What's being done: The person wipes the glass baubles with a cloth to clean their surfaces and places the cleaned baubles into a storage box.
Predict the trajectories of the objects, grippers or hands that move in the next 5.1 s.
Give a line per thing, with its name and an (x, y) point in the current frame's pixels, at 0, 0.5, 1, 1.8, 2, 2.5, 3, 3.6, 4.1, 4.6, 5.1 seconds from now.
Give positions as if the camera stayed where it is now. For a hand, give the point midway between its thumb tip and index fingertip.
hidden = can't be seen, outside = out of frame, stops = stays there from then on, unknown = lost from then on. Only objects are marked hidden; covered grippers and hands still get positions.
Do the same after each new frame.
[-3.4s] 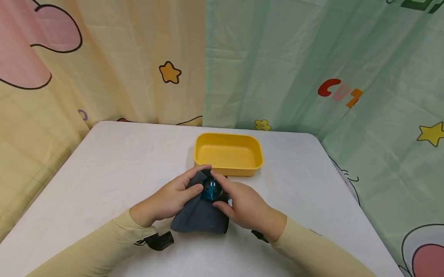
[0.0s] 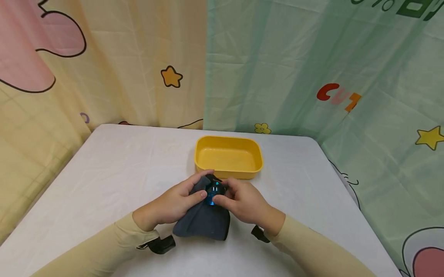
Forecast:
dark gray cloth: (202, 216) (201, 212) (202, 215) (201, 215) (200, 215) (201, 216) (201, 216) (200, 214) (201, 215) (200, 212) (175, 185)
blue glass ball: (216, 193) (213, 191) (215, 192) (215, 192) (212, 193) (215, 193) (215, 192) (213, 192) (215, 192) (217, 188) (242, 182)
left hand: (210, 181) (208, 177) (209, 181) (208, 182) (207, 180) (208, 182) (209, 182) (208, 179) (208, 181) (207, 179) (177, 165)
right hand: (213, 196) (214, 190) (210, 193) (209, 194) (211, 192) (211, 195) (212, 195) (212, 191) (209, 191) (213, 187) (238, 185)

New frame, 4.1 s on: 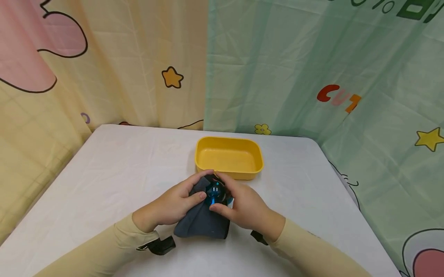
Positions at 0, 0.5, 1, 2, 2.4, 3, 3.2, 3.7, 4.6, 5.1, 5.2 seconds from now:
dark gray cloth: (202, 215) (200, 213) (176, 185) (145, 185) (146, 185) (147, 186) (148, 186) (149, 187) (152, 189) (158, 193) (160, 194)
blue glass ball: (216, 192) (218, 189) (242, 183) (261, 193) (262, 184) (250, 157) (246, 159) (243, 162) (251, 166) stops
left hand: (209, 181) (207, 179) (178, 165) (147, 166) (148, 167) (148, 168) (150, 168) (151, 169) (153, 170) (159, 172) (160, 173)
right hand: (210, 191) (214, 187) (238, 186) (259, 193) (260, 185) (246, 158) (243, 159) (240, 162) (232, 164) (219, 197) (219, 198)

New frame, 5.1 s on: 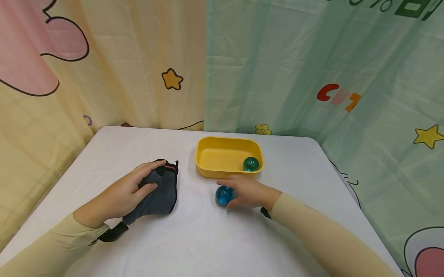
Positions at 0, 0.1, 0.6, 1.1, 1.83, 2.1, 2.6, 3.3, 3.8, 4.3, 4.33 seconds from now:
dark gray cloth: (159, 193) (160, 194) (163, 197) (179, 202) (199, 209) stops
blue glass ball: (224, 196) (224, 196) (225, 195) (216, 190) (211, 185) stops
left hand: (159, 172) (160, 173) (163, 176) (180, 179) (201, 181) stops
right hand: (220, 197) (220, 198) (221, 197) (210, 192) (205, 186) stops

